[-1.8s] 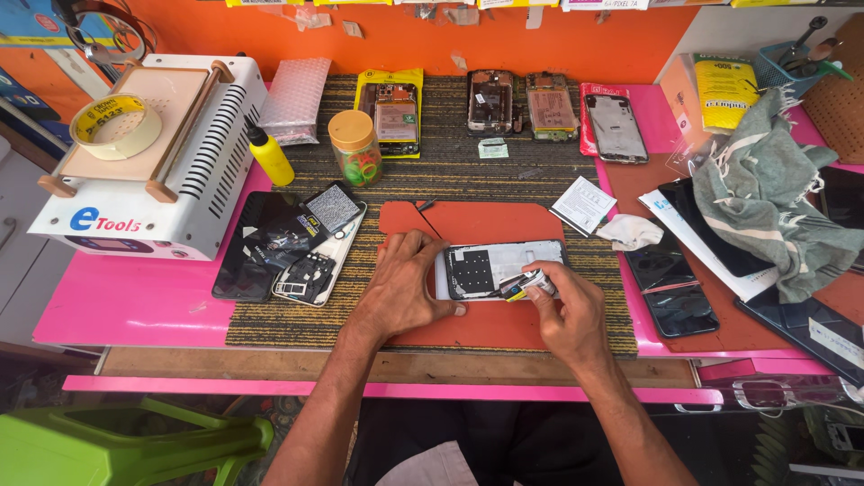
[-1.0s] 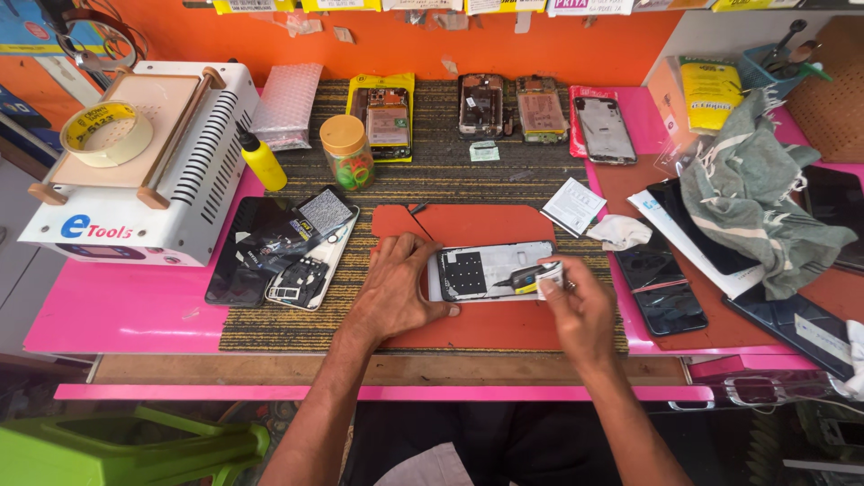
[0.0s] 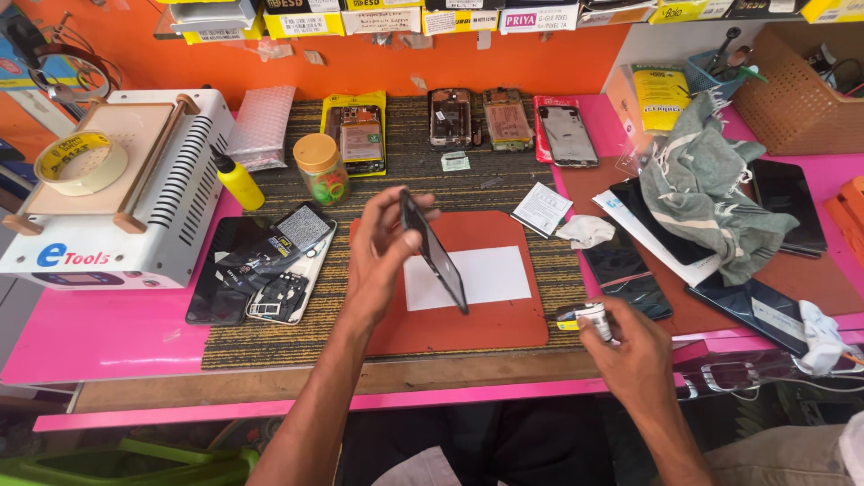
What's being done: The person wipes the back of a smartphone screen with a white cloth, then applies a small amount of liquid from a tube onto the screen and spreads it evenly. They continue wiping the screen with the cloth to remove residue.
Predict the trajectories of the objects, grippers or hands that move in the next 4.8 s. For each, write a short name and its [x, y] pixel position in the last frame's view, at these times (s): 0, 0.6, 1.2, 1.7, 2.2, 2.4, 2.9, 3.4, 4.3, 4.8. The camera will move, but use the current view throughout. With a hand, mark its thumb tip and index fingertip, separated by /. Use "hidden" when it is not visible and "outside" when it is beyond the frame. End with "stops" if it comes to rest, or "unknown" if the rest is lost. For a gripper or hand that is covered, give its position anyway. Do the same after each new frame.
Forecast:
smartphone screen frame with grey back: [435, 254] [465, 265] [470, 266] [462, 266] stops
glue tube with yellow label: [582, 319] [538, 297] [500, 280] [432, 251] [433, 253] [432, 254] [433, 257] [436, 262] [440, 263] [441, 266]
left hand: [416, 232]/[413, 195] [470, 165]/[507, 213] [472, 208]/[458, 231] [410, 307]/[391, 269] stops
right hand: [582, 320]/[590, 300] [550, 302]/[553, 278] [500, 295]/[508, 271] [434, 255]/[441, 242] [436, 256]/[444, 246] [436, 257]/[442, 245] [438, 260]/[445, 246] [438, 265]/[442, 249] [441, 267]/[444, 249] [444, 269]/[447, 256]

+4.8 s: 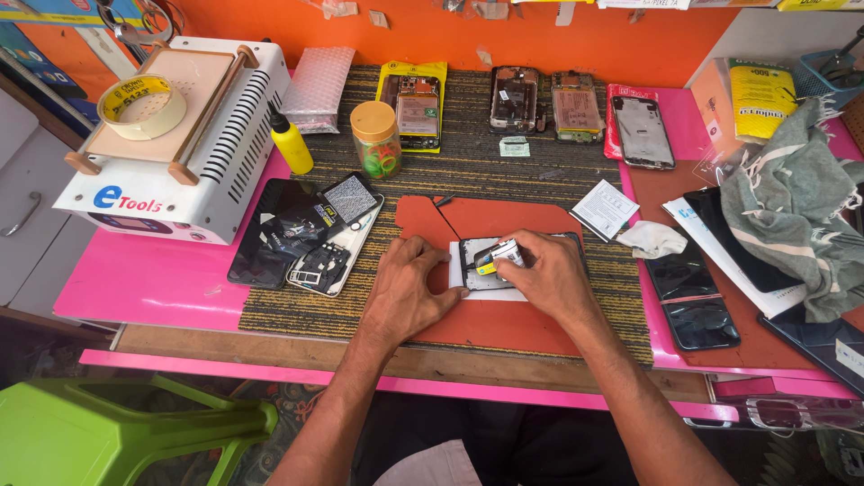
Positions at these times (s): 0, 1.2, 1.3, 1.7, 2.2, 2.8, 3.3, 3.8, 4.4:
glue tube with yellow label: [497, 258] [498, 268] [498, 269] [499, 270] [502, 271] [518, 258] [491, 251] stops
left hand: [461, 295]/[442, 256] [460, 297]/[443, 256] [459, 297]/[443, 255] [455, 298]/[441, 257] [456, 297]/[443, 255] [456, 297]/[442, 255] [468, 312]/[460, 257] [468, 316]/[466, 275] [469, 317]/[466, 274]
right hand: [500, 261]/[504, 248] [504, 270]/[499, 254] [504, 271]/[499, 254] [504, 273]/[498, 255] [509, 275]/[502, 257] [522, 260]/[515, 247] [492, 261]/[501, 237] stops

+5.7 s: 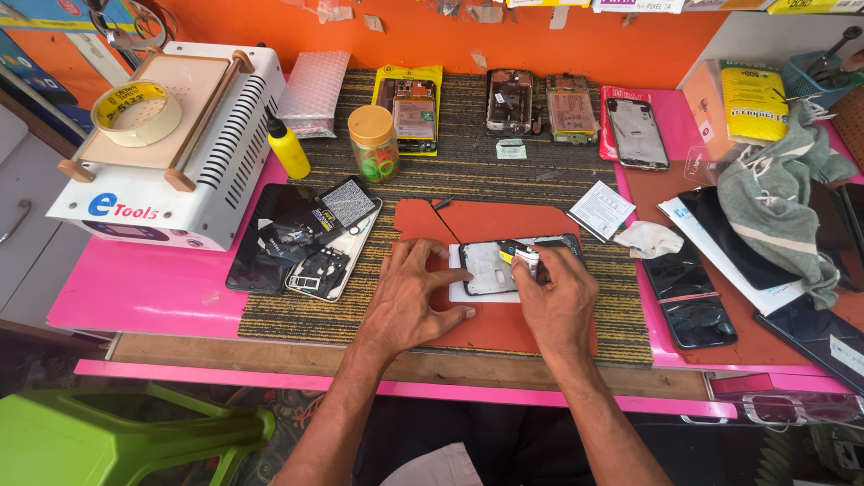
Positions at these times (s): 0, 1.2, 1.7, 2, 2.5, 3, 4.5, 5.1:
glue tube with yellow label: [518, 255] [532, 253] [548, 252] [543, 252] [562, 252] [578, 250] [529, 254] [599, 226]
left hand: [471, 320]/[467, 279] [472, 318]/[470, 278] [473, 318]/[469, 278] [475, 317]/[468, 279] [474, 318]/[469, 279] [475, 318]/[469, 279] [476, 319]/[470, 280] [470, 310]/[464, 241]
right hand: [520, 263]/[529, 248] [534, 259]/[546, 247] [550, 258]/[561, 250] [545, 258]/[558, 249] [562, 255]/[573, 256] [577, 255]/[588, 264] [529, 262]/[539, 246] [597, 236]/[597, 211]

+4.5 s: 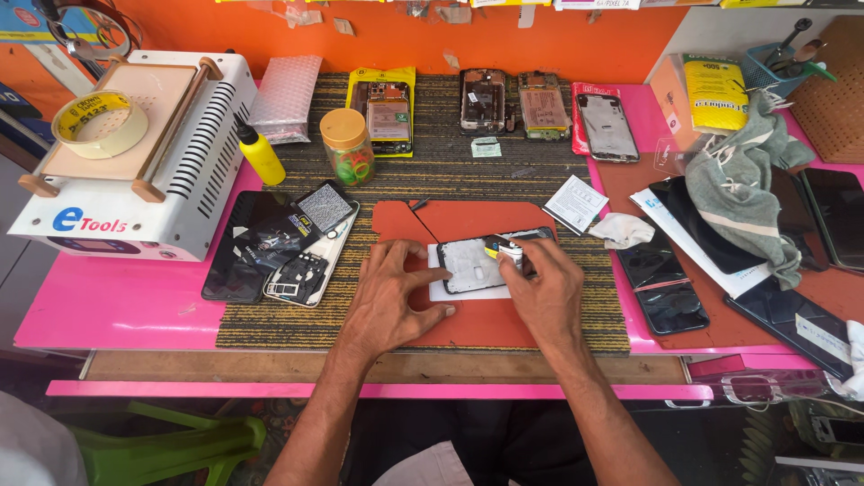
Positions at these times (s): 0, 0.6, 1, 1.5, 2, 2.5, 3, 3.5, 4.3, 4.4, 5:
glue tube with yellow label: [502, 250] [568, 219] [480, 249] [476, 257] [480, 258] [491, 255] [510, 251] [530, 248] [628, 253] [615, 261] [588, 185]
small black tube cap: [419, 205] [419, 205] [419, 205] [419, 205] [419, 205] [419, 205] [419, 205] [419, 205] [419, 205] [419, 205] [456, 190]
left hand: [453, 317]/[445, 278] [446, 308]/[437, 240] [443, 312]/[417, 214] [441, 307]/[421, 211] [444, 304]/[415, 209] [445, 304]/[413, 209] [445, 306]/[416, 212] [447, 305]/[419, 210] [436, 304]/[422, 211] [434, 289]/[422, 199] [448, 208]/[455, 196]
right hand: [503, 258]/[512, 241] [567, 228]/[566, 204] [482, 249]/[474, 230] [478, 257]/[470, 241] [483, 257]/[474, 243] [493, 255]/[484, 241] [510, 250]/[502, 236] [531, 249]/[522, 231] [642, 257]/[644, 238] [630, 266]/[633, 247] [589, 195]/[591, 166]

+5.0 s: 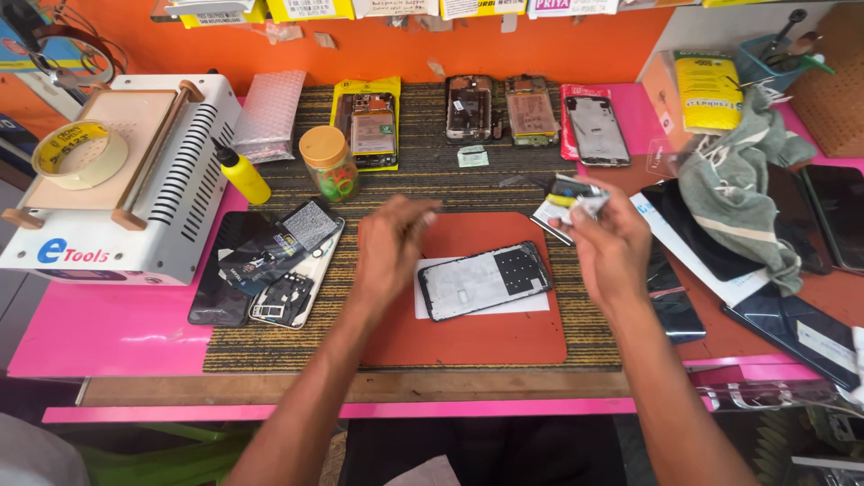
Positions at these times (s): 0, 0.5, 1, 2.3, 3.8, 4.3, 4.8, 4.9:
glue tube with yellow label: [572, 198] [528, 283] [525, 288] [506, 302] [452, 182] stops
small black tube cap: [437, 209] [464, 275] [476, 285] [466, 305] hidden hidden hidden hidden
slim metal tweezers: hidden hidden hidden hidden hidden [806, 51] [703, 189] [633, 250]
left hand: [430, 227]/[437, 214] [449, 265]/[455, 277] [464, 276]/[459, 292] [458, 292]/[459, 319] [446, 188]/[445, 159] [442, 179]/[440, 151] [414, 181]/[414, 156] [404, 191]/[400, 171]
right hand: [573, 209]/[575, 180] [545, 282]/[528, 265] [540, 287]/[523, 267] [513, 318]/[508, 288] [724, 64]/[726, 56] [856, 30]/[841, 24] [739, 197]/[760, 182] [647, 243]/[663, 235]

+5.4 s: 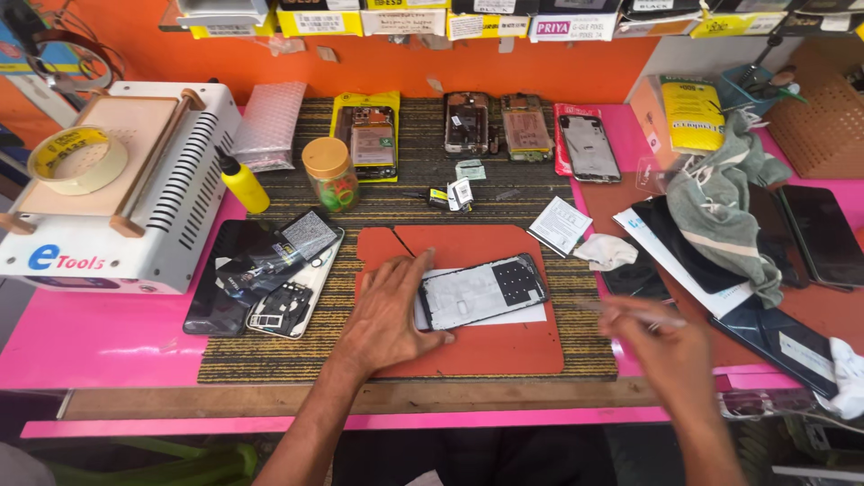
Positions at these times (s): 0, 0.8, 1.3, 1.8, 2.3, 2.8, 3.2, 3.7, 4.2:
small white cloth: [606, 251] [559, 300] [528, 342] [508, 321] [449, 283] [461, 275] [514, 264] [573, 294] [528, 313]
slim metal tweezers: [632, 313] [649, 308] [599, 340] [536, 336] [471, 312] [482, 300] [533, 294] [597, 294] [550, 311]
left hand: [443, 340]/[420, 251] [502, 328]/[472, 259] [528, 342]/[532, 326] [507, 368]/[506, 342] [441, 334]/[401, 242] [439, 331]/[399, 245] [441, 332]/[399, 244] [444, 341]/[408, 244] [510, 319]/[511, 301]
right hand: [618, 314]/[612, 300] [644, 308]/[633, 294] [595, 343]/[578, 325] [524, 333]/[522, 312] [459, 308]/[456, 290] [473, 302]/[468, 284] [527, 293]/[522, 274] [593, 293]/[586, 279] [576, 318]/[558, 306]

